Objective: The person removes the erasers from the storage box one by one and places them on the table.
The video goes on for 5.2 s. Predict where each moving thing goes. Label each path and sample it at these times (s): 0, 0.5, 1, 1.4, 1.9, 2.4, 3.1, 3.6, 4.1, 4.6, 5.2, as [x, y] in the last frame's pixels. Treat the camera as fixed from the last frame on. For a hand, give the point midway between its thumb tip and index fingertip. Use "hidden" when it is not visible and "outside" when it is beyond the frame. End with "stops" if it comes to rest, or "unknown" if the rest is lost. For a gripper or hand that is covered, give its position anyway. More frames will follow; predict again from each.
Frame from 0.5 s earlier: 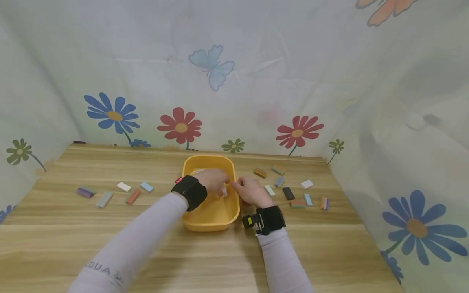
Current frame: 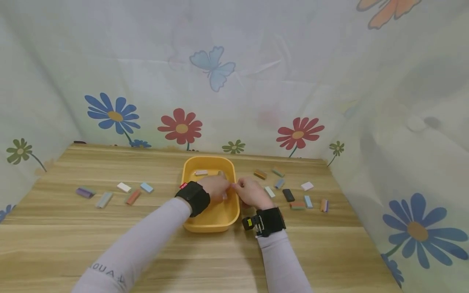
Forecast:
wide white eraser: [224, 195] [224, 195] [212, 176] [181, 172] [154, 187] [146, 203] [145, 206] stops
left hand: [228, 193] [228, 191] [218, 177] [192, 172] [166, 187] [156, 203] [158, 203] [181, 180] [218, 173] [227, 178] [228, 181]

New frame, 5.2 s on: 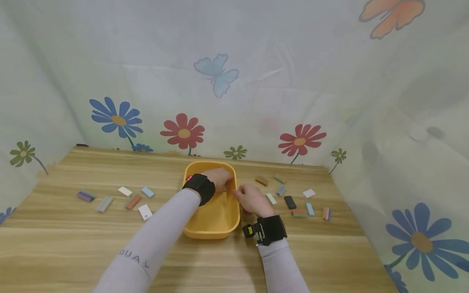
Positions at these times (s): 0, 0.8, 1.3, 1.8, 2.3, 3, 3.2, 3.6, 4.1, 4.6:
brown eraser: hidden [197, 171] [147, 178] [133, 182] stops
left hand: [230, 186] [204, 173] [157, 179] [143, 181] [143, 181] [167, 162] [193, 163] [210, 171] [212, 178] [209, 179]

